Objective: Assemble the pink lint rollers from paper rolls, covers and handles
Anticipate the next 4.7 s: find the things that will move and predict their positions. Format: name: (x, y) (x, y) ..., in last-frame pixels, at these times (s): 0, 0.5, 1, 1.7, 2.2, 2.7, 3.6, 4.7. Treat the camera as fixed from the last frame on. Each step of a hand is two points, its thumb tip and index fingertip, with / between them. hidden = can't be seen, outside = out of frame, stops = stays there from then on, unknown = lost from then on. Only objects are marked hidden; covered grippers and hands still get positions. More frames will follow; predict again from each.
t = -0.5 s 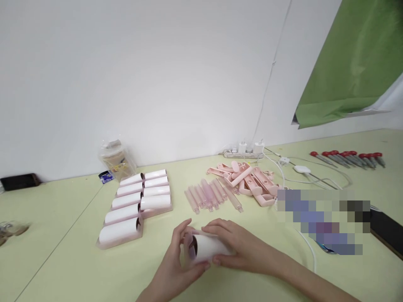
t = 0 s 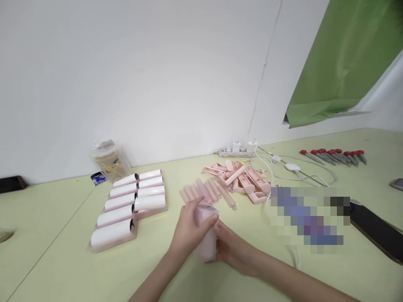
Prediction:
white paper roll: (208, 237) (222, 232) (229, 213) (228, 220) (215, 234) (219, 244) (216, 244) (170, 223)
translucent pink cover: (205, 233) (205, 221) (189, 224) (198, 243) stops
round pink end cap: hidden hidden (217, 218) (216, 217) (190, 232) (191, 239) (189, 233) (145, 224)
round pink end cap: hidden hidden (222, 206) (197, 251) stops
left hand: (213, 215)/(204, 198) (210, 191)/(204, 201) (174, 222)/(171, 213) (205, 246)/(202, 223) (193, 239)/(189, 216) (199, 255)/(195, 225) (183, 232)/(189, 219) (149, 219)/(150, 207)
right hand: (213, 224)/(199, 216) (217, 212)/(209, 222) (225, 201)/(217, 206) (216, 219)/(214, 212) (219, 251)/(215, 224) (220, 259)/(210, 233) (214, 252)/(205, 228) (198, 247)/(208, 245)

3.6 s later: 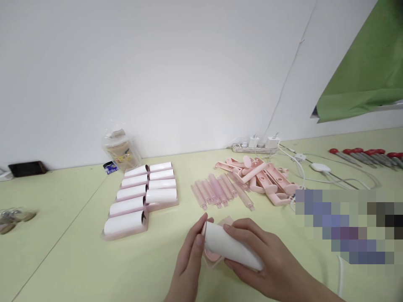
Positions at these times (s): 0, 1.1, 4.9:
white paper roll: (233, 247) (182, 219) (175, 220)
round pink end cap: (205, 232) (158, 218) hidden
round pink end cap: (212, 254) (210, 251) (185, 223)
left hand: (199, 232)/(204, 217) (162, 215)/(162, 200) (169, 221)/(173, 201)
right hand: (233, 257)/(224, 231) (212, 246)/(224, 246) unknown

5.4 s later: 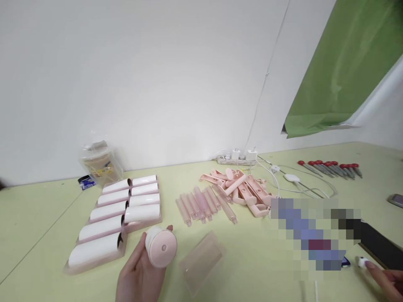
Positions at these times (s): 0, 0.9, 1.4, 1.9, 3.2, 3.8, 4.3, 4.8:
white paper roll: (156, 242) (152, 258) (149, 260) (150, 260) (155, 265) (166, 246) (193, 245) (200, 251)
round pink end cap: (163, 248) (152, 276) (145, 296) hidden outside (167, 276) (202, 276) (211, 289)
pink roller frame: hidden hidden hidden hidden (216, 177) (227, 217) (212, 246) (216, 250)
left hand: (149, 239)/(148, 229) (151, 235)/(163, 232) (149, 234)/(157, 237) (151, 233)/(157, 238) (159, 233)/(165, 239) (165, 220)/(170, 221) (184, 217)/(190, 216) (199, 223)/(188, 212)

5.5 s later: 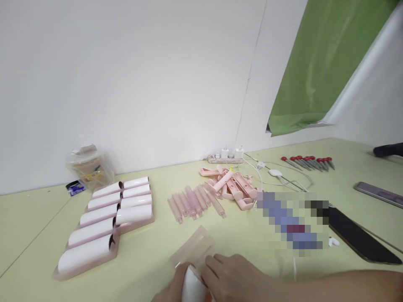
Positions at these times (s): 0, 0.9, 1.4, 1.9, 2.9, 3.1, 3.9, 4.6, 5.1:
white paper roll: (194, 287) outside (192, 264) (171, 275) (184, 282) (186, 280) stops
translucent pink cover: (192, 248) (192, 248) (192, 248) (180, 278) (193, 285) (193, 282) (191, 281) stops
pink roller frame: (207, 291) outside (207, 245) (172, 261) (184, 266) (185, 264) (180, 266) (180, 266) (177, 268)
translucent pink handle: hidden hidden hidden hidden hidden (191, 197) (201, 249) (193, 253) (194, 252)
right hand: (205, 292)/(205, 280) outside (209, 258)/(202, 227) (188, 269)/(172, 251) (197, 200)/(191, 196) (188, 198)/(190, 191) (210, 249)/(203, 253) (201, 251)/(207, 256) (184, 242)/(197, 248)

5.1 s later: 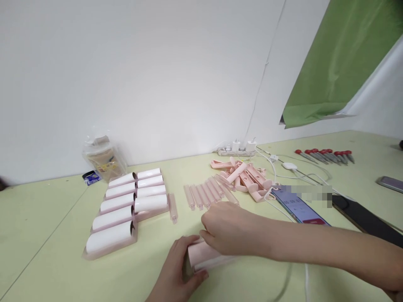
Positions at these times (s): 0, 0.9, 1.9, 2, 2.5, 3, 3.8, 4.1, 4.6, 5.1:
white paper roll: (213, 263) (225, 266) (230, 266) (232, 264) (227, 256) (227, 262) (227, 265) (228, 265) (231, 267) (233, 268)
translucent pink cover: (215, 267) (226, 271) (232, 270) (234, 268) (229, 261) (228, 266) (228, 269) (229, 268) (231, 270) (233, 271)
pink roller frame: (205, 253) (222, 253) (233, 251) (235, 249) (232, 244) (229, 250) (228, 255) (228, 255) (231, 257) (235, 258)
translucent pink handle: (217, 239) (222, 237) (215, 225) (217, 223) (214, 222) (217, 227) (218, 229) (218, 227) (225, 225) (223, 233)
pink hanging loop cap: hidden hidden hidden hidden hidden (251, 185) (221, 217) (222, 214) (233, 214) (240, 225)
right hand: (206, 230)/(218, 235) (257, 188)/(252, 179) (258, 162)/(259, 163) (260, 164)/(261, 164) (260, 166)/(261, 167) (241, 194)/(237, 192) (209, 225)/(205, 219) (208, 226)/(205, 221) (214, 221)/(206, 219) (216, 231)/(205, 230)

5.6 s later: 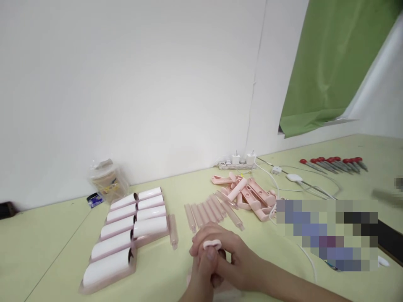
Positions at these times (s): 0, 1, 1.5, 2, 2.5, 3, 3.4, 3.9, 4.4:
white paper roll: (219, 284) (208, 258) (197, 182) stops
translucent pink cover: (220, 289) (209, 263) (197, 184) stops
pink roller frame: (218, 272) (206, 245) (196, 177) stops
translucent pink handle: (209, 250) (200, 231) (192, 165) stops
pink hanging loop cap: (212, 244) (195, 213) (190, 154) stops
white paper roll: (150, 226) (150, 226) (150, 226) (157, 227) (157, 226) (234, 252) (219, 257) (250, 231) (254, 232)
translucent pink cover: (152, 237) (152, 237) (155, 237) (158, 237) (160, 236) (231, 267) (200, 265) (212, 248) (209, 250)
pair of round pink end caps: hidden hidden hidden hidden hidden hidden hidden (204, 257) (215, 272)
left hand: (208, 245)/(215, 254) (191, 244)/(192, 220) (194, 181)/(191, 176) (151, 237)/(159, 225) (151, 232)/(157, 223) (230, 274)/(225, 241) (218, 269)/(198, 240) (209, 262)/(194, 239) (206, 228)/(199, 217)
right hand: (205, 252)/(196, 258) (262, 219)/(255, 211) (256, 228)/(251, 231) (253, 236)/(251, 245) (256, 233)/(252, 244) (239, 269)/(225, 237) (217, 277)/(211, 249) (254, 237)/(246, 213) (218, 240)/(209, 261)

